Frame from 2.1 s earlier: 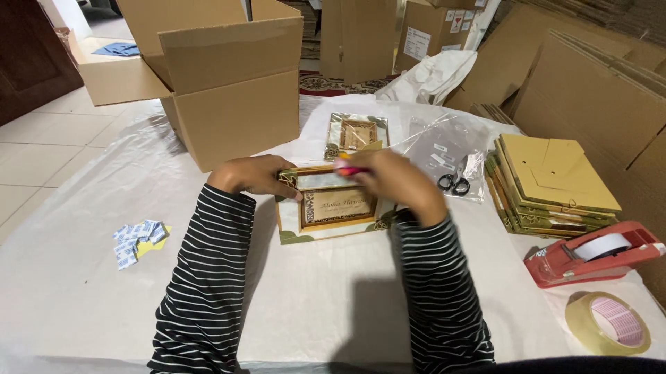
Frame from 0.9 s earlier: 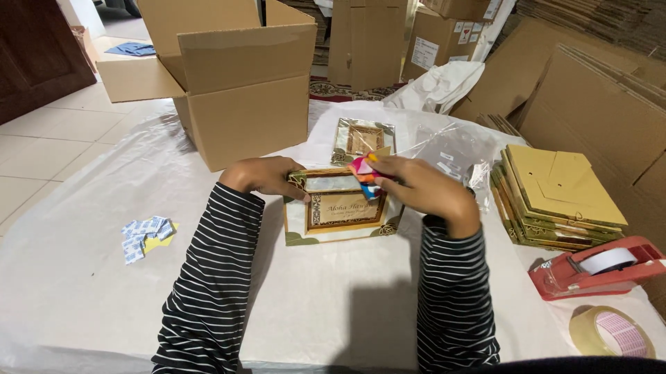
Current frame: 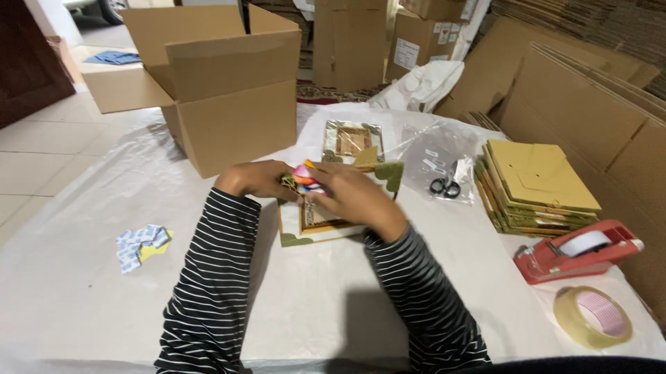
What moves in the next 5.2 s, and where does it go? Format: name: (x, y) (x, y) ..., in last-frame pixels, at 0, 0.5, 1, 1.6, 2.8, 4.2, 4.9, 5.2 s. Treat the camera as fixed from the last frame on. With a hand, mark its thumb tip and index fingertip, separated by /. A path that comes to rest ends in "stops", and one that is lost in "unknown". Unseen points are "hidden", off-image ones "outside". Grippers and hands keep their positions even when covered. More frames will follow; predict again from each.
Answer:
colorful floral cloth: (307, 180) (349, 169) (367, 172) (327, 176) (321, 175) (349, 170) (384, 144) (353, 165)
right hand: (309, 199)/(303, 172) (348, 182)/(348, 175) (367, 181)/(368, 172) (324, 195)/(322, 174) (332, 199)/(325, 173) (361, 170)/(349, 158) (394, 125)/(401, 103) (377, 157)/(355, 140)

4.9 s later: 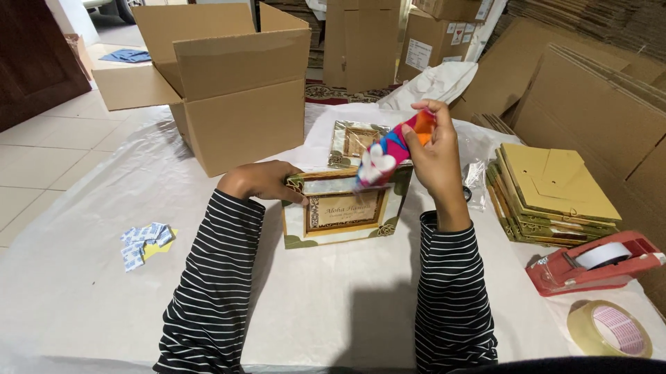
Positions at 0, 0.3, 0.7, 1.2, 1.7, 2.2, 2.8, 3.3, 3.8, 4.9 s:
colorful floral cloth: (393, 149) (360, 169) (343, 179) (335, 167) (309, 184) (378, 168) (372, 169) (366, 169) (337, 174) (354, 181)
right hand: (404, 129)/(412, 106) (386, 161)/(363, 143) (335, 189)/(336, 164) (346, 173)/(329, 151) (323, 188)/(301, 175) (393, 176)/(374, 167) (385, 175)/(367, 169) (380, 176)/(361, 169) (355, 182)/(331, 169) (367, 196)/(343, 174)

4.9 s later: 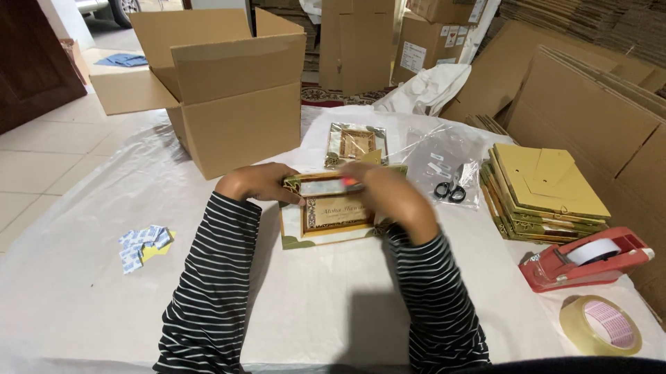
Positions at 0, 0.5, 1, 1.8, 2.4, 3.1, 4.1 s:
colorful floral cloth: (350, 182) (308, 192) (354, 174) (390, 167) (384, 168) (329, 178) (387, 167)
right hand: (362, 196)/(338, 175) (326, 197)/(296, 179) (384, 187)/(349, 170) (405, 186)/(393, 171) (396, 191)/(388, 177) (340, 197)/(310, 170) (397, 185)/(382, 173)

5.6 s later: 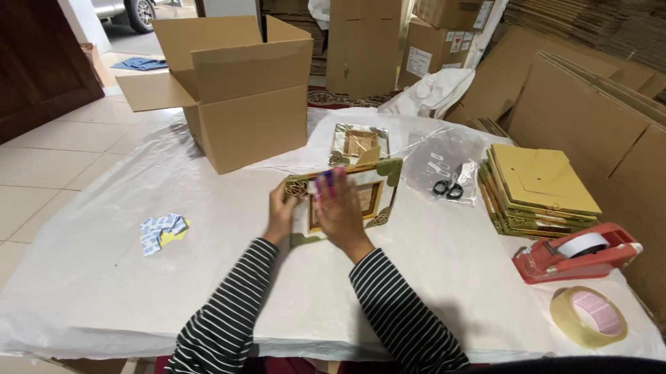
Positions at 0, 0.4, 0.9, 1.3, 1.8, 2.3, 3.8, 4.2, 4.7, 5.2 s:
colorful floral cloth: (324, 185) (318, 182) (311, 186) (378, 163) (391, 164) (380, 165) (304, 221) (303, 236) (339, 232) (377, 221)
left hand: (299, 195)/(302, 183) (301, 188)/(302, 191) (296, 188)/(298, 193) (297, 191)/(300, 193) (295, 189)/(302, 192) (285, 193)/(300, 195) (304, 193)/(298, 188) (316, 197)/(298, 182) stops
right hand: (318, 200)/(318, 173) (315, 205)/(307, 181) (314, 207)/(298, 191) (376, 181)/(372, 159) (384, 179)/(395, 156) (375, 180)/(382, 153) (303, 235)/(303, 235) (308, 244)/(306, 245) (347, 234)/(341, 235) (385, 225)/(381, 223)

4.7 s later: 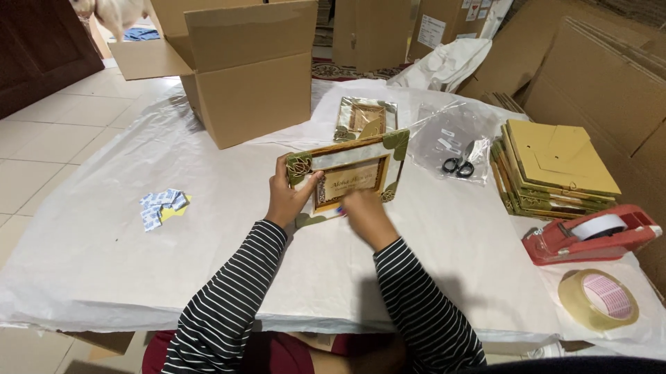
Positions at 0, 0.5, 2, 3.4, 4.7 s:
colorful floral cloth: (342, 210) (382, 199) (336, 177) (333, 179) (376, 166)
right hand: (350, 212)/(345, 213) (391, 203)/(386, 201) (333, 187)/(331, 182) (329, 190)/(326, 187) (377, 176)/(376, 172)

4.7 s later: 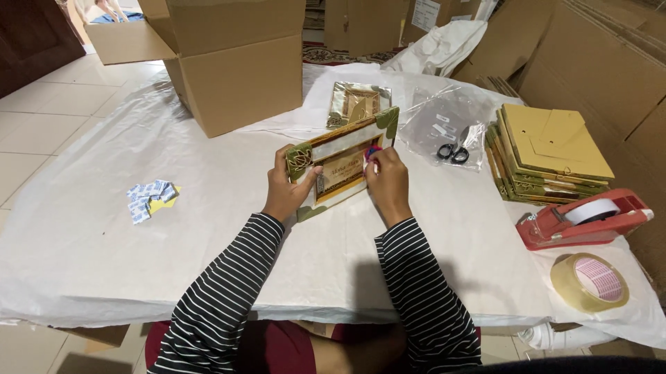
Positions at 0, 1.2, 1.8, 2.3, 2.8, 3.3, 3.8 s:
colorful floral cloth: (371, 155) (339, 185) (376, 153) (358, 163) (325, 179) (344, 182) (381, 147)
right hand: (373, 165)/(371, 160) (339, 194)/(337, 191) (376, 162)/(373, 156) (350, 160)/(353, 155) (324, 186)/(323, 180) (343, 190)/(345, 187) (377, 154)/(379, 151)

